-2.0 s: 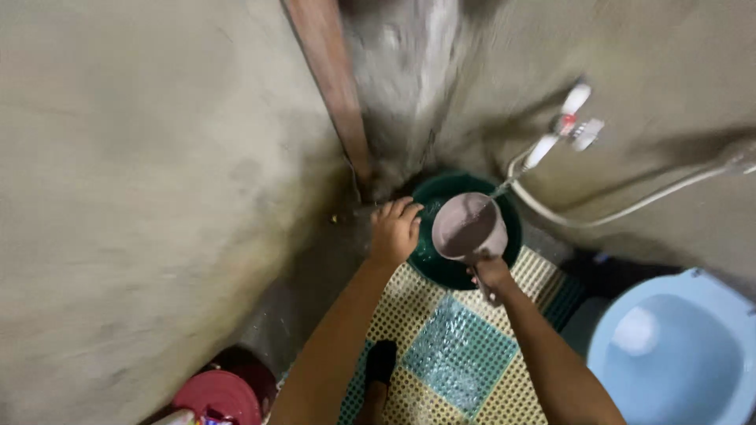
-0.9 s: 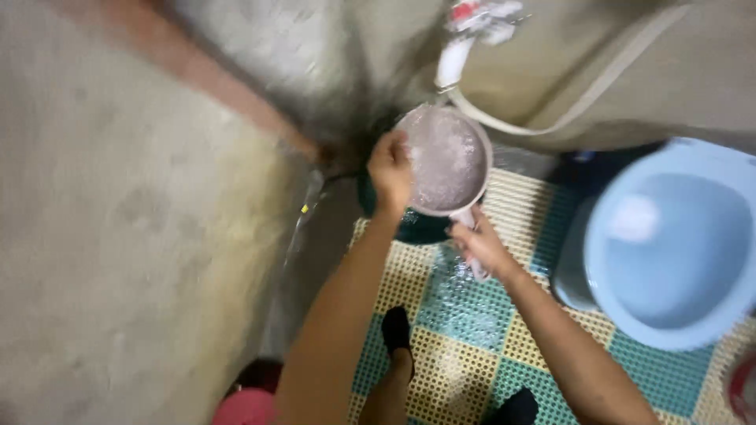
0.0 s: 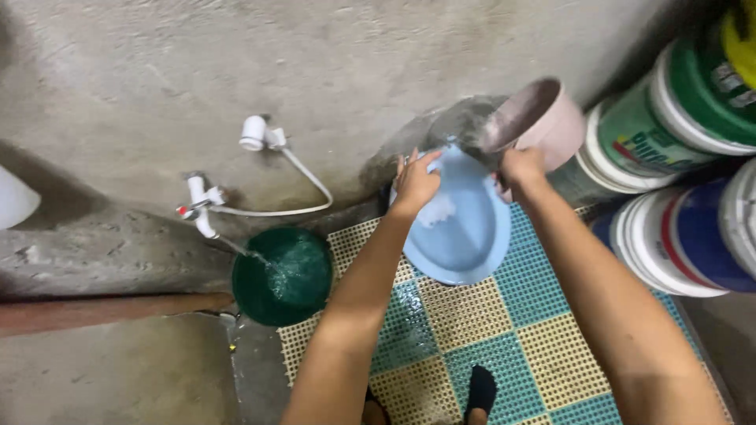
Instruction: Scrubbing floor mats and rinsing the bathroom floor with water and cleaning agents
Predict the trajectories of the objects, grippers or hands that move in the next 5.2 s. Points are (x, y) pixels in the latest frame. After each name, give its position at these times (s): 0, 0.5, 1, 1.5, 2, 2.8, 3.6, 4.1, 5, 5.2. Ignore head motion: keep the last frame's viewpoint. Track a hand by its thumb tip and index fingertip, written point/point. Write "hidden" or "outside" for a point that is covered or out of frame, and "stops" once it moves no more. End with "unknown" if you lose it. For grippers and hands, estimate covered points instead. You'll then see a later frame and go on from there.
pink plastic water dipper: (537, 125) (653, 43) (335, 251) (313, 257) (283, 266) (403, 160) (293, 282) (322, 269) (223, 351) outside
left hand: (440, 171)/(439, 152) (429, 209)/(425, 195) (313, 278)/(312, 271) (281, 300)/(276, 288) (265, 293)/(257, 275) (357, 183)/(359, 172) (278, 244)/(278, 235) (262, 282)/(263, 276) (250, 373)/(236, 378) outside
right hand: (504, 155)/(500, 163) (595, 130)/(642, 98) (360, 279)/(364, 263) (326, 279)/(330, 280) (301, 295)/(307, 292) (378, 208)/(380, 206) (317, 295)/(319, 290) (323, 293)/(321, 285) (294, 360)/(297, 355) (290, 411)/(300, 424)

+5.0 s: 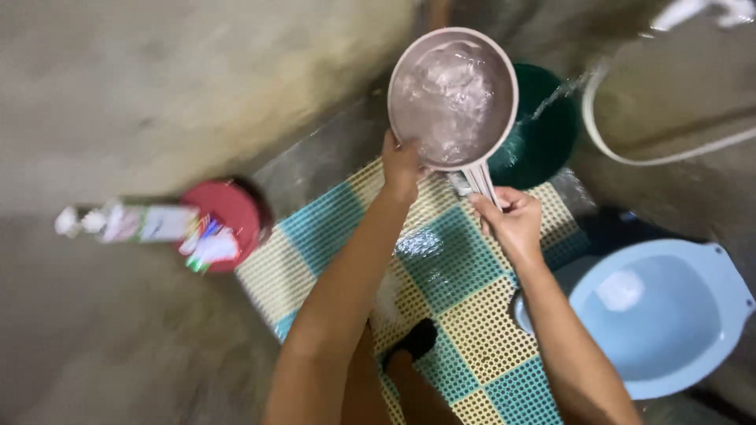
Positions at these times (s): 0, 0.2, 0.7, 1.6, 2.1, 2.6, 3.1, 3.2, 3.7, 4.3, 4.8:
pink plastic water dipper: (452, 100) (372, 143) (226, 262) (309, 190) (411, 136) (428, 139) (435, 145) (409, 155) (252, 233) (239, 279) (233, 370)
green bucket with yellow labels: (527, 126) (527, 126) (527, 126) (527, 126) (527, 126) (507, 131) (477, 119) (473, 133) (365, 252) (343, 361) outside
left hand: (424, 143)/(403, 124) (328, 195)/(315, 172) (157, 326)/(172, 299) (288, 258)/(300, 255) (395, 171)/(398, 170) (439, 157)/(438, 162) (429, 172)/(430, 172) (408, 185)/(411, 187) (262, 293)/(286, 276) (244, 368)/(263, 364) outside
right hand: (473, 198)/(474, 199) (414, 213)/(396, 227) (214, 318)/(207, 309) (318, 242)/(305, 247) (454, 166)/(458, 153) (545, 160)/(562, 148) (496, 136)/(514, 119) (469, 141)/(486, 122) (305, 297)/(328, 244) (314, 369)/(354, 343) outside

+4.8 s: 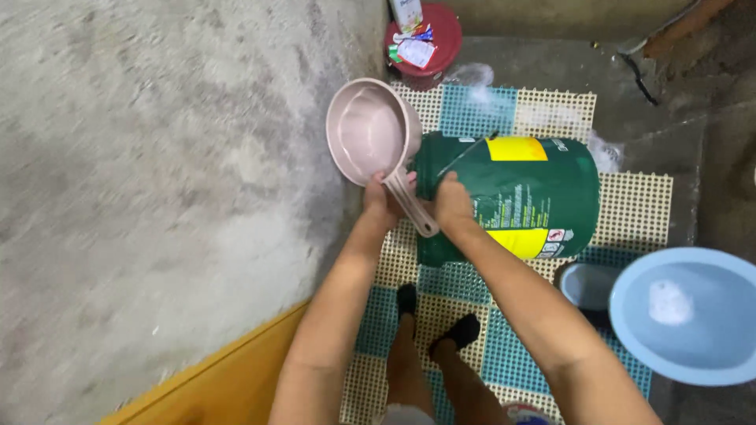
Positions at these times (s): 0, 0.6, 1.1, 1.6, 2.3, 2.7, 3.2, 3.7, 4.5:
pink plastic water dipper: (372, 133) (365, 126) (478, 96) (618, 170) (665, 154) (658, 153) stops
green bucket with yellow labels: (508, 198) (531, 177) (589, 208) (647, 166) (694, 149) (688, 152) stops
left hand: (382, 172)/(409, 170) (371, 172)/(397, 172) (485, 146)/(507, 153) (649, 146)/(620, 167) (733, 143)/(712, 148) outside outside outside outside
right hand: (417, 201)/(450, 183) (407, 210)/(431, 184) (538, 187)/(591, 185) (710, 197)/(700, 215) (710, 197)/(711, 201) (740, 152)/(728, 153) outside outside outside

